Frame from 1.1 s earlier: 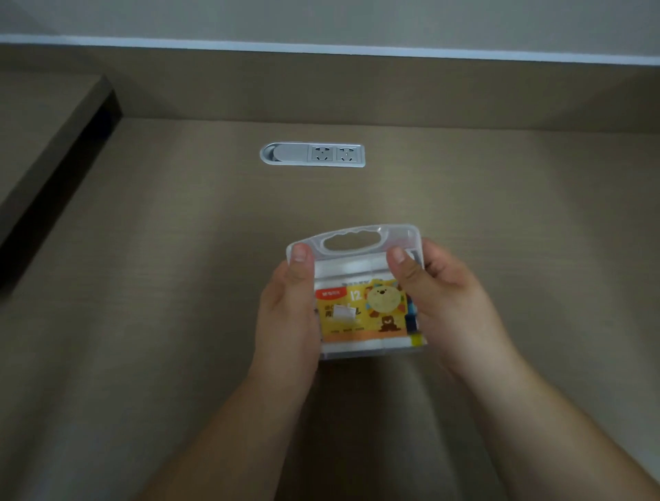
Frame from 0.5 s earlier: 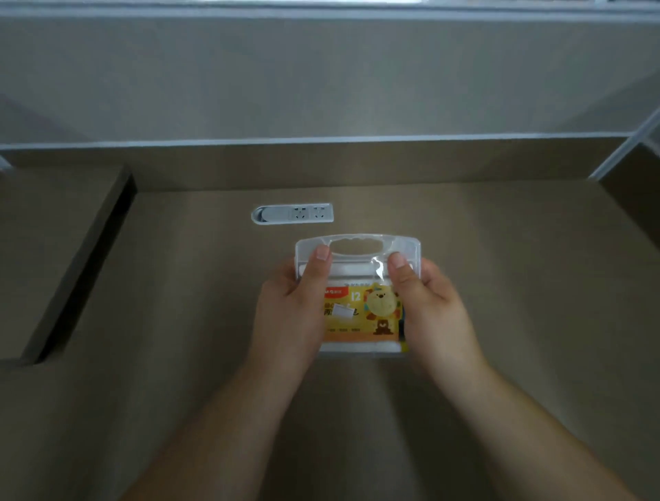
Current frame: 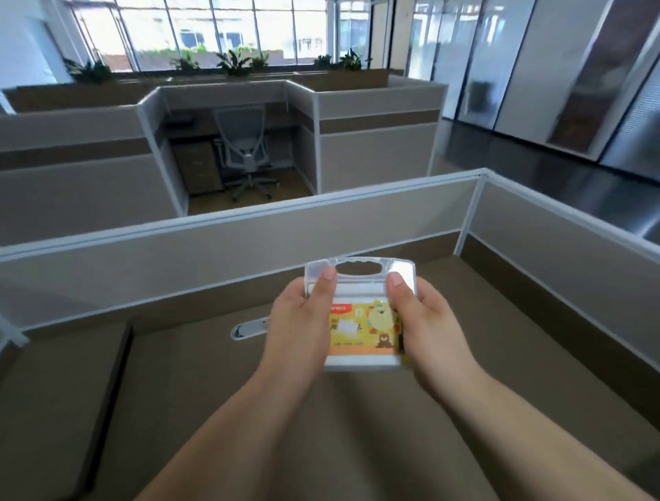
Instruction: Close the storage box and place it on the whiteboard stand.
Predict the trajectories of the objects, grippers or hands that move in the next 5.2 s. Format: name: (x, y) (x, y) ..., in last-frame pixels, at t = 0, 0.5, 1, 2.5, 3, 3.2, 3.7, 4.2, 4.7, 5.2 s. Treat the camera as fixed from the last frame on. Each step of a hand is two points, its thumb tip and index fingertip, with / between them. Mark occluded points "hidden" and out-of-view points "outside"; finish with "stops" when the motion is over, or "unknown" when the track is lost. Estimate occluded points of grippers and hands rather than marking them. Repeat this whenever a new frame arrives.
clear plastic marker case with yellow label: (361, 313) outside hidden hidden hidden hidden hidden hidden hidden outside
left hand: (329, 268)/(343, 288) (636, 261)/(619, 307) unknown
right hand: (390, 273)/(374, 287) outside unknown

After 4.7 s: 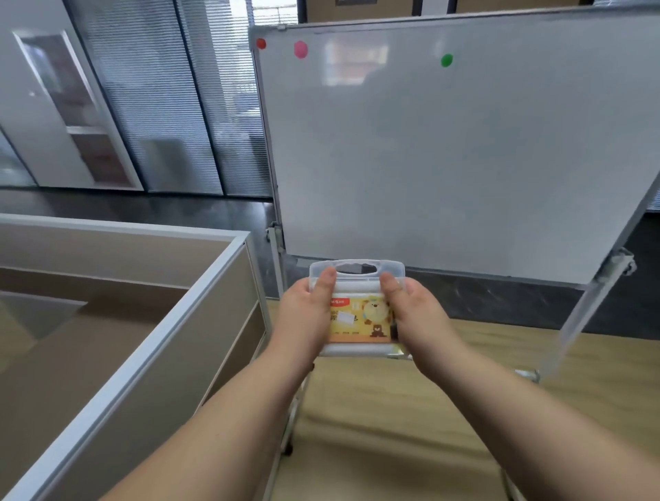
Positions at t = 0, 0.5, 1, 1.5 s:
clear plastic marker case with yellow label: (359, 309) (319, 243) stops
left hand: (329, 267)/(335, 292) (305, 216)/(308, 231) (309, 231)/(305, 231) (307, 235)/(299, 232)
right hand: (382, 270)/(372, 292) (331, 228)/(332, 237) (324, 238)/(334, 240) (327, 239)/(336, 238)

